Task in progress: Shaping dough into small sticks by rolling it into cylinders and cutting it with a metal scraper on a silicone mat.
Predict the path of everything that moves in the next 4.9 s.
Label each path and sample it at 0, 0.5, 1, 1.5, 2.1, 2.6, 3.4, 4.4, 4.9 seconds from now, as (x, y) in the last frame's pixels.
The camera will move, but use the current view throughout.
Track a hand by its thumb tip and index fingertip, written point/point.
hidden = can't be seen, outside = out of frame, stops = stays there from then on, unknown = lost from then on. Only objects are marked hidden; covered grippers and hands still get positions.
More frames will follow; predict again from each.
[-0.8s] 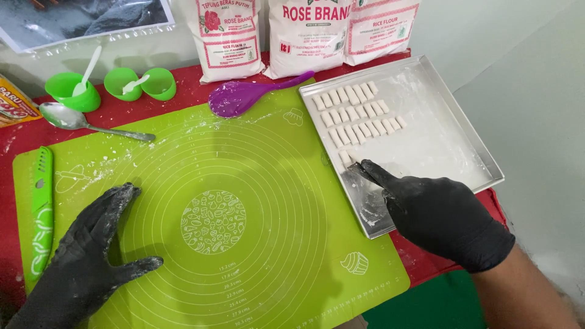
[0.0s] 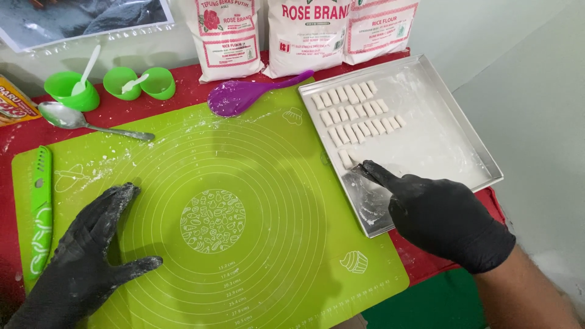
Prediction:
metal scraper with wooden handle: (370, 177) (378, 190) (378, 151) (369, 154) (366, 153) (365, 153) (377, 144) (374, 150) (369, 154)
right hand: (404, 199)/(374, 167) (397, 210)/(372, 170) (371, 174)/(381, 156) (368, 169)/(379, 166) (367, 168)/(375, 164) (367, 167)/(378, 164) (377, 166)/(381, 145) (412, 130)/(412, 151) (394, 128)/(402, 145)

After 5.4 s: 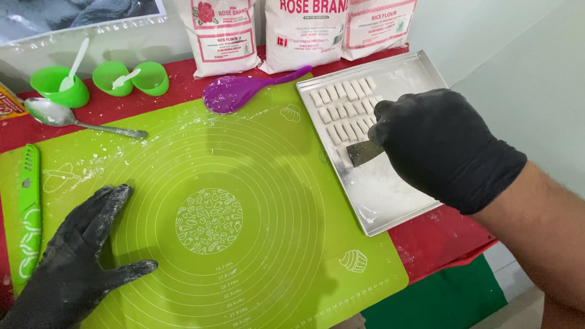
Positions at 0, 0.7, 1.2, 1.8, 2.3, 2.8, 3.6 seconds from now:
metal scraper with wooden handle: (367, 152) (358, 150) (352, 152) (354, 153) (358, 159) (358, 163) (417, 142)
right hand: (398, 124)/(398, 138) (389, 117)/(387, 132) (378, 119)/(380, 133) (379, 125)/(381, 136) (383, 129)/(386, 141) (384, 132)/(386, 145) (446, 145)/(440, 132)

